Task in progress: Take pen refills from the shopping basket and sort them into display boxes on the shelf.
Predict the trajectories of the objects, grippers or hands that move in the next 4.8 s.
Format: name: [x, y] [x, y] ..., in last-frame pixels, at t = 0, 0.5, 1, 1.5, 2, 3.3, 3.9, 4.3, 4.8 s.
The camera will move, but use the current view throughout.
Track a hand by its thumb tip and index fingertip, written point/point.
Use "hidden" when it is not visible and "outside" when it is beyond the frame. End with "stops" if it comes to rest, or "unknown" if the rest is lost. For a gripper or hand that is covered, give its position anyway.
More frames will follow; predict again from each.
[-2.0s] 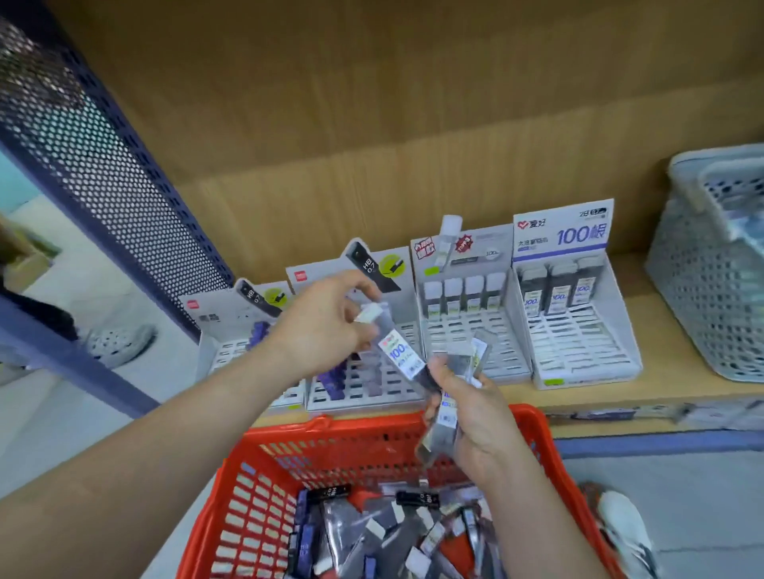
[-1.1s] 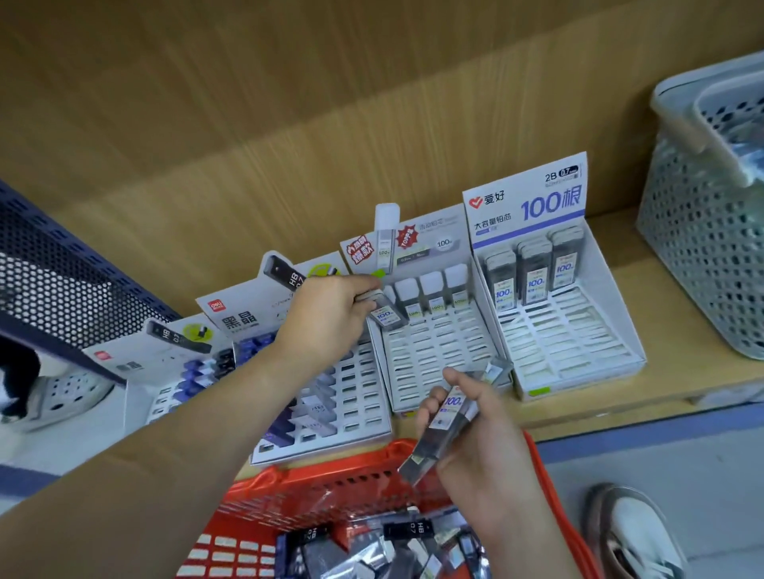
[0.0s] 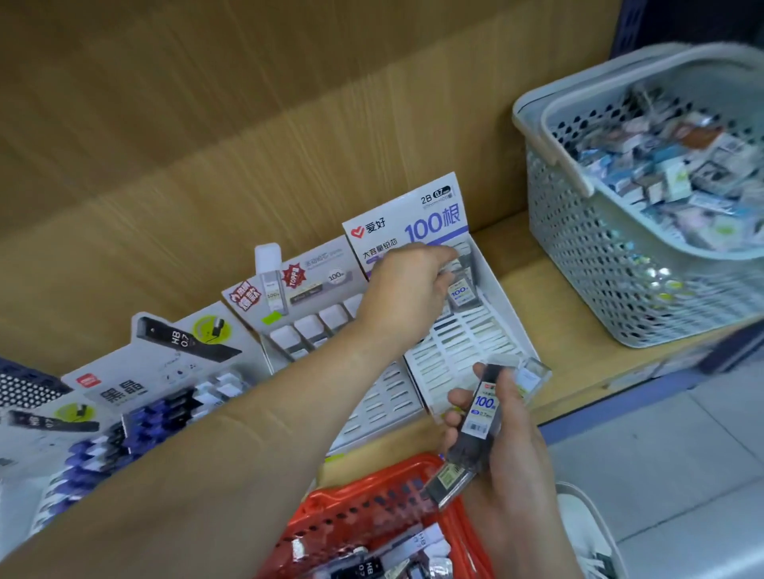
wide lead refill case with blue 100 label: [454, 275] [473, 286] [468, 282] stops
wide lead refill case with blue 100 label: [481, 412] [493, 412] [478, 394] [396, 300] [416, 315] [416, 319] [413, 314] [405, 311] [405, 311]
slim white-capped refill case with green label: [448, 479] [459, 473] [472, 481] [455, 453] [483, 416] [465, 410] [466, 400] [433, 384] [405, 294]
slim white-capped refill case with green label: [526, 380] [540, 380] [531, 378] [510, 420] [521, 399] [501, 404] [508, 397] [480, 396] [496, 406]
left hand: [448, 265]/[453, 252] [470, 249]/[470, 243] [487, 335]/[487, 333] [383, 283]/[379, 293] [418, 298]/[402, 306] [415, 302]/[401, 305] [386, 295]/[417, 271] [409, 345]/[407, 330] [385, 268]/[391, 258]
right hand: [501, 363]/[464, 363] [505, 367]/[480, 358] [488, 359]/[449, 361] [467, 415]/[475, 377] [488, 382]/[457, 375] [472, 382]/[445, 374] [459, 392]/[453, 389] [473, 378]/[429, 388] [491, 387]/[467, 370]

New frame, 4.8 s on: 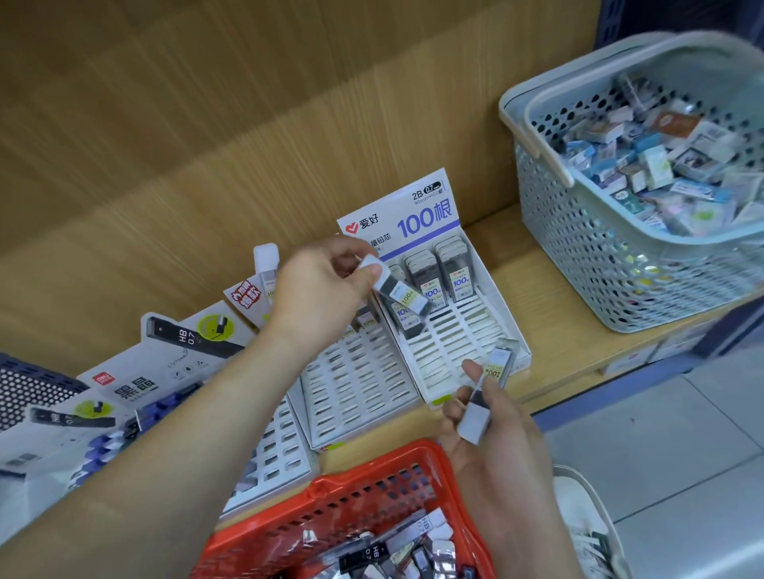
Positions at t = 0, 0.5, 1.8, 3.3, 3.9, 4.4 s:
slim white-capped refill case with green label: [395, 288] [414, 360] [341, 322] [367, 318] stops
slim white-capped refill case with green label: [486, 392] [444, 377] [434, 369] [419, 385] [401, 394] [336, 384]
left hand: [375, 264]/[380, 254] [413, 331]/[420, 307] [330, 310]/[330, 305] [356, 298]/[369, 286] [374, 365]/[390, 338] [340, 373]/[355, 383]
right hand: [480, 373]/[458, 358] [444, 365]/[407, 379] [422, 388]/[432, 357] [414, 399]/[415, 381] [391, 384]/[357, 388] [344, 390]/[325, 390]

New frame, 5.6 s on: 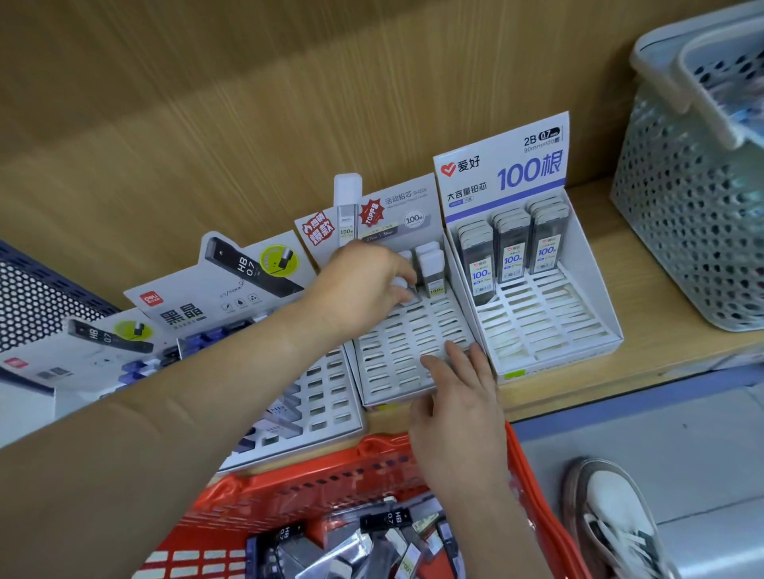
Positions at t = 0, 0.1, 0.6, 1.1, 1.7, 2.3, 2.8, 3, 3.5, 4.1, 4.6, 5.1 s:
wide lead refill case with blue 100 label: hidden hidden hidden hidden hidden [290, 568] outside outside outside outside outside outside
wide lead refill case with blue 100 label: hidden hidden hidden hidden hidden [391, 556] [370, 574] outside outside outside outside outside
left hand: [416, 288]/[418, 273] [419, 286]/[421, 260] [400, 257]/[405, 251] [287, 576]/[309, 565] outside outside outside outside outside outside outside outside
right hand: [428, 400]/[421, 363] [430, 398]/[421, 359] [441, 395]/[424, 353] [388, 510]/[374, 511] outside/[350, 567] outside/[403, 551] outside outside outside outside outside outside

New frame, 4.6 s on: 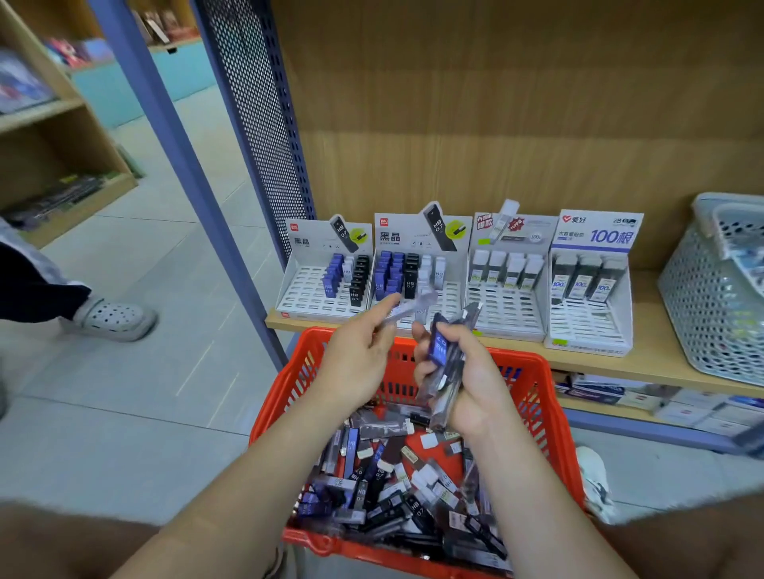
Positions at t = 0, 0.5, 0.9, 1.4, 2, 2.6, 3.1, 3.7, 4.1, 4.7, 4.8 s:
pale lilac lead refill tube: [409, 309] [398, 307] [394, 310] [339, 274] [330, 268] [344, 260] [348, 268] [348, 273] [347, 274] [349, 265] [349, 265]
blue lead refill tube: [439, 343] [433, 337] [425, 336] [406, 283] [365, 304] [429, 285] [401, 296] [404, 294] [397, 293] [384, 288] [381, 296]
wide lead refill case with blue 100 label: [439, 375] [443, 352] [435, 351] [404, 301] [369, 309] [429, 305] [402, 314] [404, 312] [399, 314] [386, 307] [382, 313]
wide lead refill case with blue 100 label: [455, 352] [455, 335] [443, 334] [414, 288] [374, 301] [437, 293] [409, 301] [412, 300] [406, 301] [393, 298] [389, 300]
bunch of clear lead refill cases: [449, 389] [452, 375] [443, 369] [413, 312] [376, 323] [436, 313] [412, 320] [411, 321] [406, 323] [389, 322] [387, 325]
left hand: [390, 319]/[398, 285] [380, 310]/[392, 273] [387, 303]/[387, 293] [334, 285]/[339, 272] [323, 260]/[328, 257] [337, 252]/[341, 248] [345, 262]/[350, 259] [345, 267]/[351, 265] [339, 266]/[350, 267] [383, 301]/[380, 282] [383, 304]/[382, 286]
right hand: [428, 326]/[416, 327] [416, 321]/[424, 312] [412, 323]/[420, 317] [385, 274]/[393, 271] [347, 294]/[354, 289] [417, 277]/[412, 273] [387, 296]/[381, 287] [392, 284]/[385, 285] [384, 293]/[376, 285] [374, 279]/[368, 287] [372, 277]/[362, 287]

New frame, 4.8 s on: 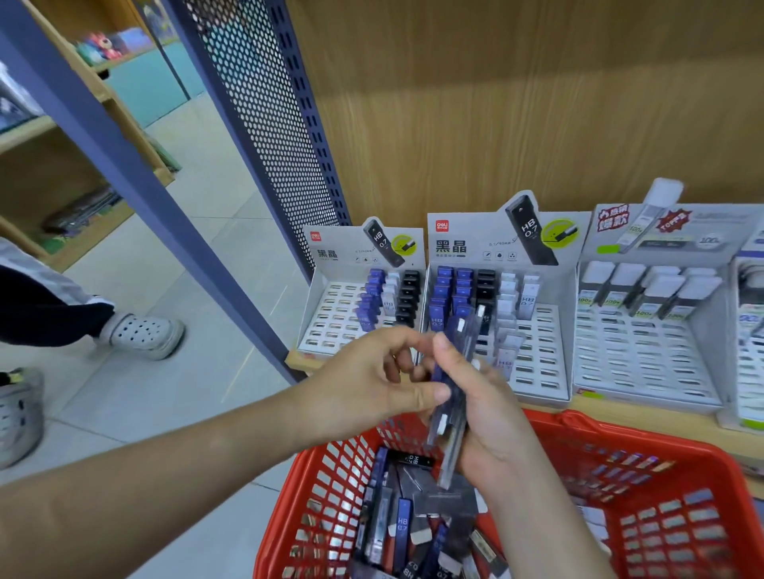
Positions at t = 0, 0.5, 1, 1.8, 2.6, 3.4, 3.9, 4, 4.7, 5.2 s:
blue lead refill tube: [444, 370] [427, 347] [341, 331] [358, 327] [365, 310] stops
wide lead refill case with blue 100 label: [446, 400] [465, 397] [424, 431] [423, 432] [425, 397] [448, 452] [617, 294] [627, 283] [682, 263] [638, 284]
wide lead refill case with blue 100 label: [458, 376] [479, 376] [434, 419] [432, 421] [449, 390] [487, 403] [746, 428] outside outside outside
bunch of clear lead refill cases: [456, 424] [477, 417] [437, 455] [436, 466] [446, 436] [531, 494] [733, 466] [761, 469] outside outside
left hand: [449, 391]/[446, 352] [395, 342]/[418, 339] [329, 315]/[336, 321] [346, 316]/[353, 313] [449, 395]/[411, 355] [451, 385]/[446, 361] [563, 264]/[596, 261] [591, 255]/[623, 260] [678, 220]/[690, 211] [636, 263]/[636, 260]
right hand: [428, 339]/[412, 347] [440, 343]/[452, 341] [407, 384]/[399, 383] [408, 390]/[393, 376] [443, 352]/[420, 333] [428, 425]/[435, 373] [732, 359]/[739, 352] outside/[756, 362] outside outside

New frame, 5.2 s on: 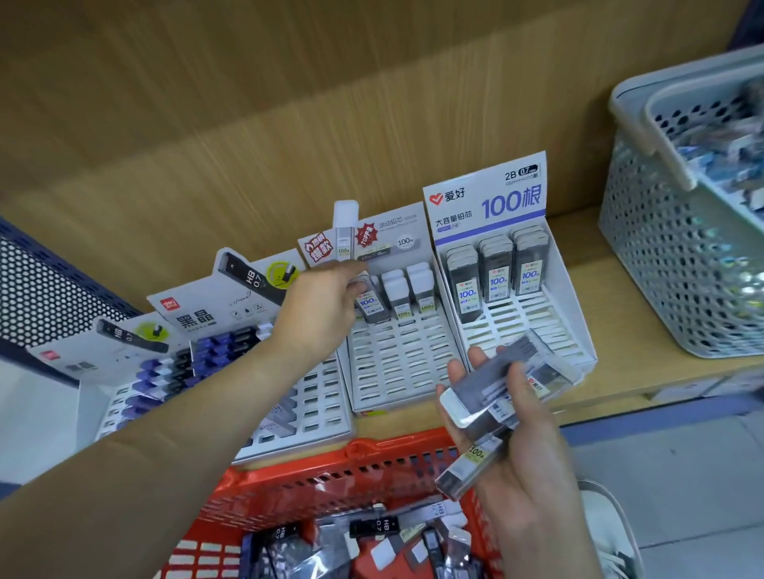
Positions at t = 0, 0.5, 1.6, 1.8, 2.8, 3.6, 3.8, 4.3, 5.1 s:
wide lead refill case with blue 100 label: [369, 298] [430, 266] [510, 277] [509, 279] [555, 273] stops
wide lead refill case with blue 100 label: [491, 381] [519, 393] [535, 376] [536, 371] [480, 345] [533, 267] [537, 270] [540, 274] [563, 266]
bunch of clear lead refill cases: [498, 430] [525, 434] [556, 427] [558, 425] [553, 424] [554, 420] [551, 420] [551, 417] [544, 424]
left hand: [358, 281]/[361, 277] [412, 236]/[421, 215] [508, 252]/[503, 246] [495, 250]/[495, 253] [450, 319]/[460, 301] [537, 247]/[540, 234] [539, 249]/[539, 250] [545, 247]/[535, 243] [550, 318]/[549, 292]
right hand: [508, 359]/[482, 344] [523, 369]/[506, 362] [533, 369]/[532, 355] [531, 367]/[530, 355] [519, 359]/[524, 361] [564, 378]/[550, 352] [560, 379]/[547, 352] [562, 367]/[544, 350] [540, 337]/[496, 331]

